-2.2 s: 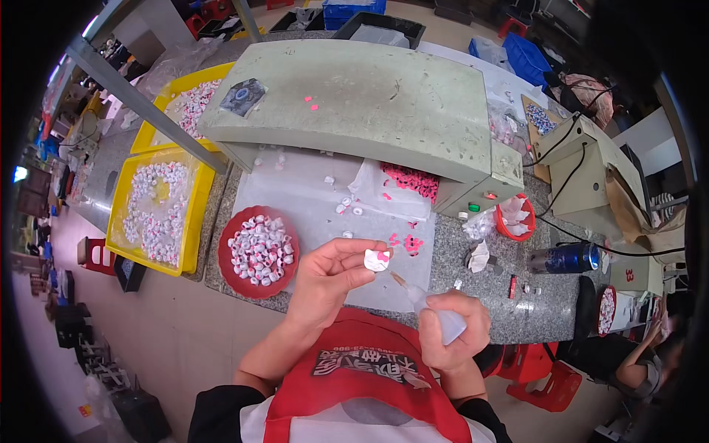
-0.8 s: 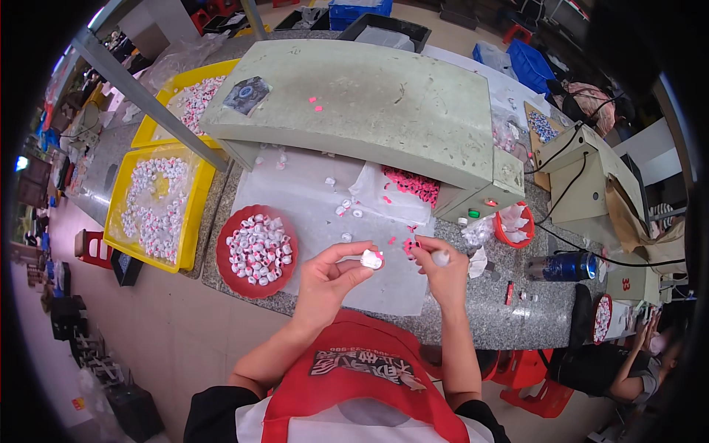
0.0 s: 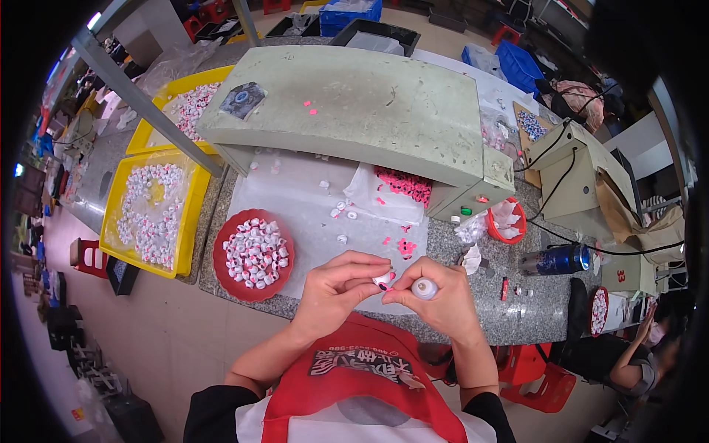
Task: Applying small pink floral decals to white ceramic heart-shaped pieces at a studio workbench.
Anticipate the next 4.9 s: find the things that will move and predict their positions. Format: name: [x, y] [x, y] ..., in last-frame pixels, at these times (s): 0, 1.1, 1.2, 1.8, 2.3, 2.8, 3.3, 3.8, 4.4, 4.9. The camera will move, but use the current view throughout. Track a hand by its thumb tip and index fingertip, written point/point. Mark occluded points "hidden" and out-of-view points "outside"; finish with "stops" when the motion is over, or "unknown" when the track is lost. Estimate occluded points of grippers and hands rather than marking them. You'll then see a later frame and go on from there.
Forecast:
translucent glue squeeze bottle: [424, 289] [422, 288] [422, 288] [421, 290] [471, 258] [426, 306] [473, 292] [431, 294] [428, 288] [394, 278]
small white ceramic piece: [382, 278] [382, 274] [382, 274] [378, 262] [374, 264] [381, 267] [389, 271] [390, 283] [386, 283] [359, 278]
small pink and black decal: [384, 287] [389, 279] [388, 278] [378, 266] [374, 259] [383, 267] [394, 278] hidden hidden hidden
crumpled white tissue: [471, 260] [471, 260] [471, 260] [471, 260] [438, 257] [399, 253] [460, 251] [454, 256] stops
left hand: [373, 288]/[386, 268] [376, 280]/[384, 262] [377, 280]/[384, 262] [360, 258]/[375, 248] [359, 258]/[376, 257] [374, 277]/[382, 262] [380, 276]/[388, 257] [381, 292]/[386, 265] [377, 292]/[379, 273] [355, 285]/[355, 274]
right hand: [387, 296]/[407, 284] [388, 283]/[396, 275] [388, 283]/[396, 274] [391, 283]/[404, 262] [463, 255]/[467, 253] [406, 297]/[403, 276] [448, 282]/[457, 263] [392, 295]/[397, 274] [389, 293]/[395, 276] [364, 284]/[366, 275]

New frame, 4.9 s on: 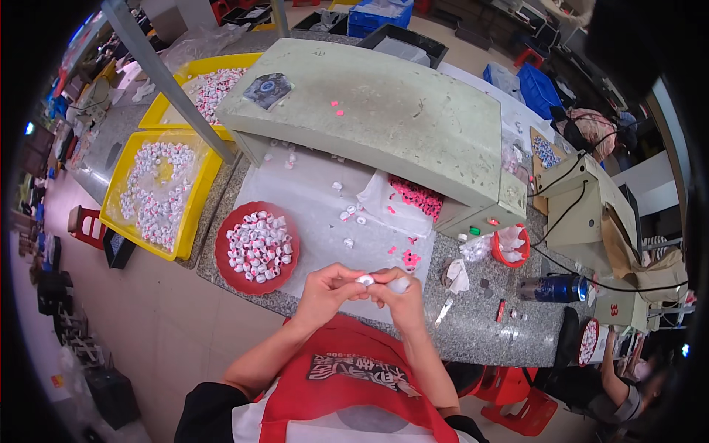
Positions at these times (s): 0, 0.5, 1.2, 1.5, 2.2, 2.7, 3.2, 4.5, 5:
translucent glue squeeze bottle: [399, 285] [397, 276] [456, 296] [439, 324] [436, 314] [430, 320] [438, 318] [418, 266] [442, 280]
small white ceramic piece: [349, 243] [347, 237] [384, 240] [380, 253] [380, 256] [378, 256] [379, 255] [372, 250] [385, 259]
left hand: [359, 288]/[361, 277] [340, 245]/[344, 233] [374, 244]/[386, 220] [376, 267]/[378, 234] [376, 268]/[379, 240] [371, 269]/[377, 245] [373, 271]/[375, 241] [367, 265]/[369, 236] [379, 271]/[384, 245]
right hand: [368, 287]/[371, 279] [381, 283]/[389, 273] [449, 296]/[460, 274] [429, 321]/[444, 303] [418, 305]/[436, 293] [417, 310]/[427, 299] [422, 307]/[436, 297] [410, 267]/[419, 262] [412, 272]/[418, 271]

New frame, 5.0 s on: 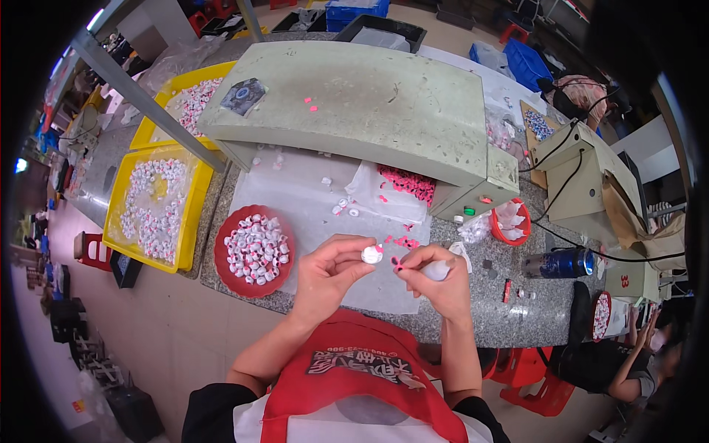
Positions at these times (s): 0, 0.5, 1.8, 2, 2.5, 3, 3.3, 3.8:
translucent glue squeeze bottle: [436, 270] [426, 283] [430, 285] [430, 281] [410, 273] [389, 259] [406, 259] [432, 300]
small white ceramic piece: [372, 255] [380, 268] [385, 276] [383, 279] [371, 270] hidden hidden hidden
small white ceramic piece: [337, 209] [337, 209] [337, 209] [337, 209] [337, 209] [337, 209] [335, 203] [346, 239]
small pink and black decal: [395, 261] [387, 268] [383, 270] [383, 271] hidden hidden hidden hidden
left hand: [368, 268]/[370, 241] [372, 280]/[379, 256] [377, 285]/[372, 251] [380, 289]/[378, 269] [365, 277]/[364, 261] [295, 231]/[289, 221] [342, 213]/[339, 199] [358, 260]/[353, 228]
right hand: [405, 265]/[411, 263] [390, 278]/[396, 270] [388, 284]/[397, 266] [389, 283]/[399, 271] [372, 270]/[376, 264] [368, 255]/[370, 257] [388, 255]/[393, 251] [415, 301]/[430, 282]

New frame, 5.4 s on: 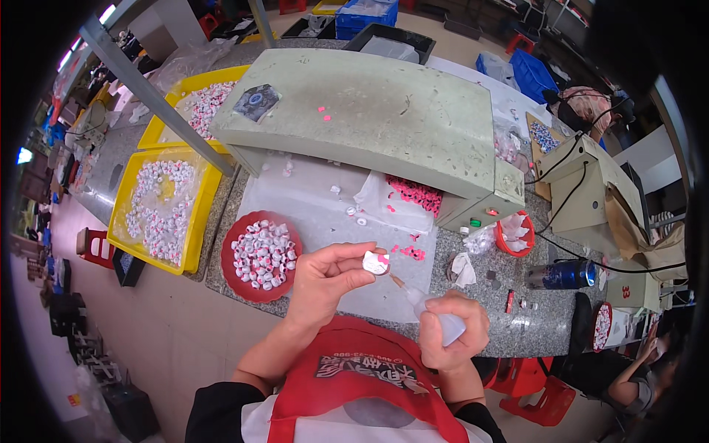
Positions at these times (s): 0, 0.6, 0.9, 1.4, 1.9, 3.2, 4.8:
translucent glue squeeze bottle: [440, 321] [442, 322] [443, 321] [407, 255] [448, 263] [428, 284] [418, 291]
small white ceramic piece: [376, 262] [378, 264] [378, 263] [382, 251] [373, 248] [388, 263] [375, 275]
small pink and black decal: hidden hidden hidden hidden [408, 250] [391, 268] [379, 269]
left hand: [369, 276]/[370, 245] [370, 278]/[372, 246] [369, 276]/[372, 247] [372, 272]/[372, 245] [371, 270]/[370, 242] [380, 273]/[383, 255] [370, 284]/[373, 264]
right hand: [425, 310]/[436, 302] [426, 309]/[437, 304] [429, 313]/[439, 301] [400, 257]/[406, 251] [414, 258]/[416, 252] [396, 274]/[403, 263] [381, 284]/[392, 272]

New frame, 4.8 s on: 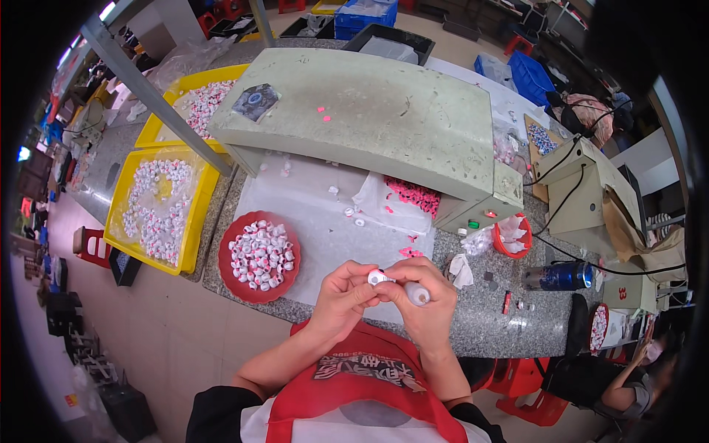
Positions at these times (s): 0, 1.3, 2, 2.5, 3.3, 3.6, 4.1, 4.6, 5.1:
translucent glue squeeze bottle: [418, 293] [427, 295] [412, 283] [399, 268] [437, 322] [435, 329] [427, 327] [431, 329] [437, 329]
small white ceramic piece: [359, 221] [359, 221] [359, 221] [359, 221] [366, 265] [377, 268] stops
left hand: [369, 286]/[373, 266] [378, 294]/[376, 265] [368, 291]/[369, 270] [344, 233]/[342, 222] [366, 279]/[362, 247] [374, 281]/[369, 252] [371, 278]/[370, 254] [372, 284]/[371, 256] [370, 285]/[370, 256]
right hand: [381, 286]/[392, 274] [388, 294]/[393, 274] [377, 284]/[379, 275] [378, 267]/[387, 259] [424, 327]/[438, 306] [419, 321]/[434, 309] [414, 317]/[425, 310] [420, 319]/[428, 313] [423, 317]/[434, 311]

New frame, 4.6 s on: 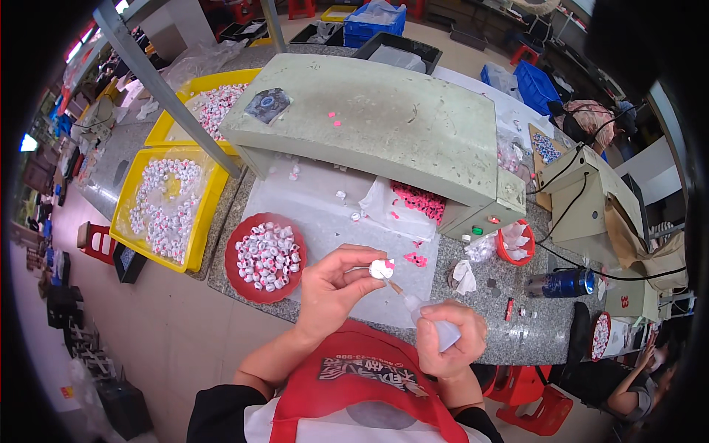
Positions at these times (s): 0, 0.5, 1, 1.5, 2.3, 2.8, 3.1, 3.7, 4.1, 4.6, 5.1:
translucent glue squeeze bottle: [435, 326] [441, 325] [439, 317] [408, 254] [389, 346] [402, 342] [437, 296] [430, 305] [430, 302] [424, 296] [429, 296]
small white ceramic piece: [381, 269] [381, 269] [380, 267] [378, 266] [357, 258] [369, 268] [385, 276] [387, 285] [387, 284] [385, 276] [386, 290]
left hand: [378, 283]/[378, 255] [376, 284]/[377, 255] [375, 278]/[375, 251] [374, 277]/[374, 255] [358, 271]/[353, 247] [366, 281]/[363, 257] [382, 288]/[380, 266] [381, 294]/[387, 272] unknown
right hand: [424, 316]/[433, 310] [428, 315]/[438, 308] [429, 309]/[436, 302] [405, 259]/[413, 254] [378, 352]/[369, 345] [393, 346]/[392, 342] [398, 290]/[401, 285] [395, 294]/[400, 279] [395, 294]/[401, 281] [389, 292]/[400, 272] [391, 298]/[397, 283]

